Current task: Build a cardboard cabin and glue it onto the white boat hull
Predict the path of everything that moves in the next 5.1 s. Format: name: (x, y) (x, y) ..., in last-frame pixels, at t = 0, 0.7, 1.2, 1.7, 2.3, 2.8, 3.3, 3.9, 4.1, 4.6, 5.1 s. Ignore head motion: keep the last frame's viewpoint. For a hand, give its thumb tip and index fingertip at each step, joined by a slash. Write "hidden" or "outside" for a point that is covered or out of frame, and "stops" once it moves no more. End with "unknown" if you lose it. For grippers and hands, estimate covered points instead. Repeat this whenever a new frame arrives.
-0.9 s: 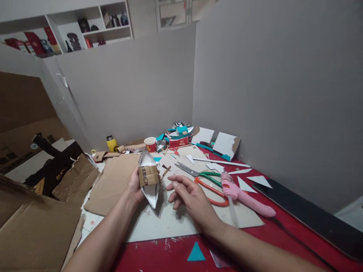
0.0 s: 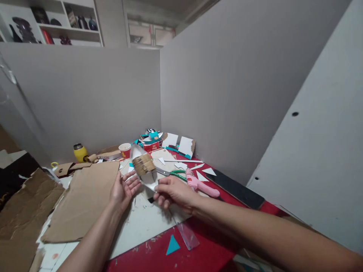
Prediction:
white boat with cardboard cabin: (144, 166) (162, 153) (165, 150) (171, 149) (171, 149) (164, 149) (162, 150) (140, 183) stops
left hand: (123, 172)/(134, 171) (134, 174)/(142, 177) (142, 177)/(144, 178) (147, 178)/(143, 184) (145, 165)/(141, 163) (141, 171)/(133, 180) (126, 162)/(123, 164) (119, 163)/(120, 163) (123, 166)/(123, 165) (126, 169)/(125, 168) (126, 169)/(125, 168)
right hand: (154, 189)/(155, 191) (173, 153)/(173, 155) (176, 146)/(178, 149) (177, 195)/(191, 207) (176, 192)/(172, 188) (174, 153)/(174, 152) (175, 158)/(173, 161) (161, 181)/(157, 185) (176, 175)/(170, 175) (208, 185)/(203, 184) (204, 172)/(206, 177)

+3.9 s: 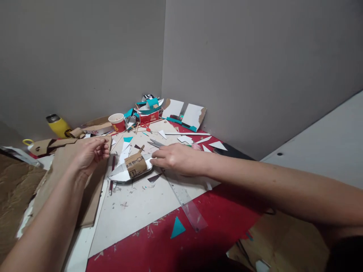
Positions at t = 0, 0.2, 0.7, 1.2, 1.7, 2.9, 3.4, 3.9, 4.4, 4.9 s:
teal cardboard piece: hidden hidden hidden hidden hidden (161, 166) (177, 188) (175, 181) (161, 171) (169, 178)
left hand: (106, 141)/(107, 141) (111, 145)/(111, 144) (117, 148)/(115, 146) (117, 147)/(115, 146) (115, 147)/(115, 147) (160, 160)/(157, 158) (178, 189)/(173, 199) (179, 177)/(173, 180) (163, 171)/(157, 167) (176, 178)/(168, 178)
right hand: (162, 161)/(157, 164) (183, 154)/(173, 153) (225, 164)/(217, 164) (219, 149)/(220, 154) (180, 138)/(181, 134) (169, 158)/(166, 158) (178, 190)/(189, 194) (242, 148)/(231, 154) (220, 172)/(216, 172) (212, 162)/(209, 162)

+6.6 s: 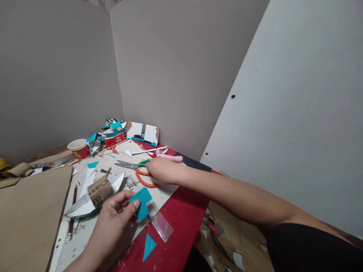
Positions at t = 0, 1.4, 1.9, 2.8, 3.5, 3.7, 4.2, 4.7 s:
teal cardboard piece: (141, 203) (91, 177) (104, 184) (143, 204) (137, 222) (135, 228) (129, 188) (129, 189)
scissors with orange and green handles: (138, 168) (145, 186) (147, 195) (179, 223) (180, 202) (175, 198) (180, 195) (168, 211)
left hand: (142, 199)/(139, 203) (86, 176)/(86, 176) (102, 184)/(102, 182) (142, 199)/(136, 199) (138, 215)/(141, 215) (139, 217)/(140, 222) (127, 189)/(121, 185) (126, 193)/(119, 190)
right hand: (156, 176)/(154, 174) (145, 212)/(142, 193) (145, 220)/(155, 209) (182, 246)/(199, 245) (183, 211)/(194, 212) (181, 208)/(190, 207) (181, 211)/(189, 208) (171, 236)/(177, 221)

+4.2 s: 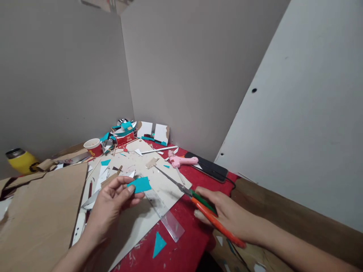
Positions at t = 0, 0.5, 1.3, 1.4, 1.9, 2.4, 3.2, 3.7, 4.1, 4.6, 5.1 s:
teal cardboard piece: (140, 185) (139, 187) (147, 194) (149, 195) (146, 199) (152, 205) (164, 222) (109, 168) (86, 185) (93, 183) (87, 194)
pink hot glue gun: (181, 161) (181, 161) (181, 161) (181, 161) (181, 161) (176, 160) (187, 151) (148, 173) (143, 187) (145, 200) (142, 204)
scissors with orange and green handles: (191, 195) (178, 208) (182, 215) (184, 216) (184, 201) (187, 191) stops
left hand: (138, 186)/(132, 182) (137, 189)/(130, 187) (147, 195)/(141, 194) (148, 197)/(142, 195) (146, 198)/(142, 194) (155, 203)/(151, 198) (167, 220)/(164, 213) (107, 170)/(100, 168) (86, 186)/(78, 183) (93, 185)/(86, 187) (85, 191)/(79, 196)
right hand: (192, 212)/(201, 210) (181, 235)/(188, 221) (184, 238)/(199, 235) (186, 238)/(202, 237) (191, 210)/(199, 207) (186, 166)/(180, 162) (178, 153)/(172, 160) (135, 182)/(128, 181) (135, 197)/(124, 191) (136, 206)/(135, 209) (134, 208)/(132, 209)

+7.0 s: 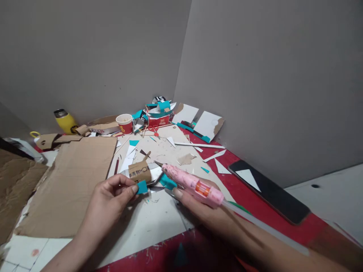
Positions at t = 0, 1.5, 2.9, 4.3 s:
teal cardboard piece: (142, 187) (150, 193) (142, 185) (143, 186)
pink hot glue gun: (194, 185) (205, 178) stops
left hand: (141, 187)/(136, 191) (145, 192)/(139, 193) (140, 180)/(135, 181) (142, 184)/(140, 183)
right hand: (173, 190)/(163, 170) (153, 198)/(160, 198) (144, 184)/(150, 193) (143, 180)/(147, 180)

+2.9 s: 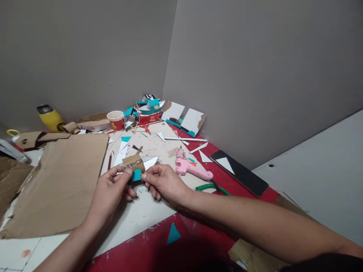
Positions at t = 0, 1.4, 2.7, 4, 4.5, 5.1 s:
white boat with cardboard cabin: (134, 165) (133, 166) (136, 149) (126, 183) (129, 184) (134, 158)
teal cardboard piece: (137, 175) (138, 177) (135, 150) (111, 177) (117, 174) hidden
left hand: (135, 170)/(130, 173) (137, 174)/(134, 174) (106, 160)/(108, 155) (129, 169)/(138, 179) (128, 171)/(133, 166) (121, 167)/(119, 162)
right hand: (139, 174)/(145, 182) (137, 171)/(141, 171) (146, 144)/(147, 149) (156, 172)/(147, 162) (145, 188)/(143, 189) (141, 154)/(143, 160)

